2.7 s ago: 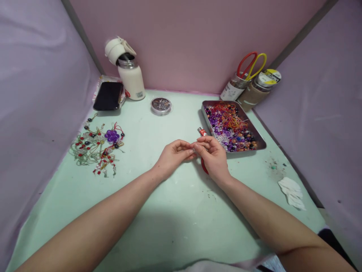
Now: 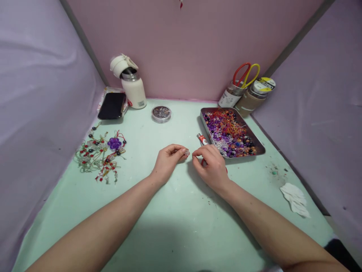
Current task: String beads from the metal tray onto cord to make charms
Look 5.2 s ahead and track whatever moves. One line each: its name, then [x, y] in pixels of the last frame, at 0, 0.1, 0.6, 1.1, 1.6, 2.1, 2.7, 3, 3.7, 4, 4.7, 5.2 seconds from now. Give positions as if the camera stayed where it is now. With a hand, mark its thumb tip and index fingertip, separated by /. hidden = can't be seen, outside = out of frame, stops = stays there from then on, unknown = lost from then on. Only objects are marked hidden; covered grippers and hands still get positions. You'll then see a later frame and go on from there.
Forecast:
left hand: [187, 149]/[187, 150] [188, 149]/[187, 150] [188, 149]/[187, 151] [189, 150]/[188, 151] [190, 153]/[188, 150] [190, 156]/[190, 153] [187, 152]/[188, 154] [186, 152]/[186, 154] [181, 145]/[179, 142] [189, 155]/[188, 161] [188, 153]/[189, 157] [185, 149]/[185, 153]
right hand: [196, 155]/[194, 158] [196, 155]/[194, 158] [196, 155]/[195, 159] [195, 155]/[194, 160] [194, 154]/[193, 156] [193, 155]/[195, 149] [195, 152]/[196, 150] [190, 157]/[191, 153] [191, 156]/[191, 155] [193, 151]/[194, 150] [193, 151]/[191, 152] [194, 154]/[194, 159]

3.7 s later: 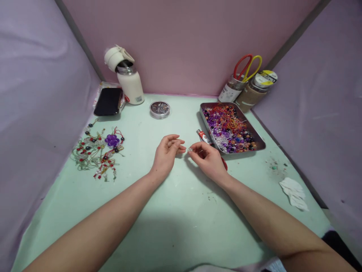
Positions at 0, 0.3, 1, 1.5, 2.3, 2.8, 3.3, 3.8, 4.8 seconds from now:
small clear bead charm on thin cord: [189, 151] [193, 148] [188, 153] [186, 151] [187, 155] [186, 156] [185, 157] [189, 161] [188, 155]
left hand: [180, 141]/[178, 138] [189, 151]/[187, 157] [187, 149]/[188, 153] [184, 146]/[184, 149] [188, 147]/[189, 151] [189, 147]/[187, 151] [189, 150]/[186, 149] [193, 155]/[193, 156] [189, 149]/[187, 150]
right hand: [190, 152]/[191, 151] [193, 147]/[194, 146] stops

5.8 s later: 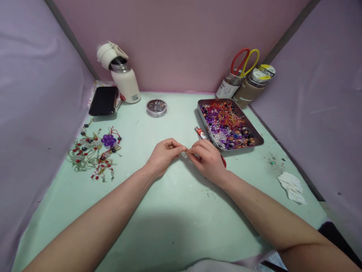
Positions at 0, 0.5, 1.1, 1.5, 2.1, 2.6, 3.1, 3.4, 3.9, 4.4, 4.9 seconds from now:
right hand: [189, 152]/[189, 157] [189, 152]/[189, 156] [192, 147]/[189, 149] [188, 150]/[186, 153] [188, 149]/[186, 154] [188, 150]/[188, 153] [190, 149]/[191, 153] [191, 151]/[192, 155] [192, 153]/[193, 157] [188, 155]/[191, 160] [189, 154]/[190, 159]

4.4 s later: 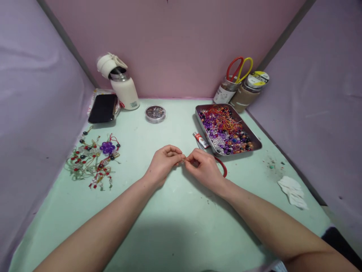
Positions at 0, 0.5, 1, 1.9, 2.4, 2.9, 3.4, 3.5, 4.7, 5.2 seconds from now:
small clear bead charm on thin cord: [183, 162] [183, 160] [184, 161] [184, 162] [184, 150] [188, 155] [188, 158] [187, 157] [183, 154] [183, 153]
left hand: [188, 156]/[182, 154] [186, 155]/[181, 153] [186, 154]/[181, 151] [185, 155]/[183, 155] [174, 148]/[172, 147] [181, 149]/[179, 156] [185, 152]/[182, 159] [183, 150]/[182, 156] [185, 157]/[184, 142] [184, 157]/[184, 146]
right hand: [188, 160]/[190, 166] [188, 160]/[190, 165] [187, 154]/[187, 153] [185, 158]/[187, 159] [196, 154]/[197, 157] [195, 148]/[199, 150] [192, 151]/[194, 154] [192, 150]/[195, 153] stops

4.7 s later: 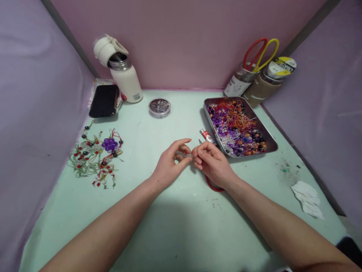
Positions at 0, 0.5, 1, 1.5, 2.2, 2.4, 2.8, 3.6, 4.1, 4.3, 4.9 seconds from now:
left hand: [191, 158]/[190, 142] [189, 157]/[190, 145] [188, 155]/[191, 157] [183, 152]/[185, 159] [188, 152]/[189, 156] [190, 156]/[190, 157] [191, 155]/[190, 155] [191, 156]/[191, 156] [191, 156]/[190, 154] [191, 157]/[189, 155] [188, 155]/[188, 154]
right hand: [198, 150]/[201, 154] [197, 149]/[201, 153] [198, 148]/[201, 153] [197, 151]/[199, 155] [197, 153]/[197, 155] [197, 154]/[197, 159] [199, 153]/[199, 158] [197, 152]/[193, 153] [194, 160]/[195, 165] [193, 160]/[196, 166] [195, 157]/[192, 151]

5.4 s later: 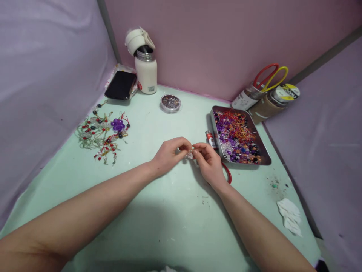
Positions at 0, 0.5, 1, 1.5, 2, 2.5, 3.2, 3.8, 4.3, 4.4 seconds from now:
small clear bead charm on thin cord: [191, 156] [190, 156] [189, 152] [191, 148] [191, 153] [193, 150] [192, 150] [193, 150] [194, 155] [193, 154]
left hand: [188, 150]/[190, 152] [188, 151]/[191, 154] [186, 146]/[187, 145] [182, 144]/[186, 147] [193, 148]/[189, 155] [189, 144]/[190, 144] [191, 147]/[193, 147] [191, 148]/[189, 153] [193, 151]/[194, 155] [193, 150]/[196, 153]
right hand: [195, 152]/[193, 148] [192, 152]/[190, 153] [197, 152]/[197, 154] [202, 149]/[203, 150] [197, 151]/[201, 151] [199, 148]/[202, 150] [201, 146]/[205, 149] [201, 146]/[204, 149] [200, 147]/[201, 150] [200, 147]/[201, 150]

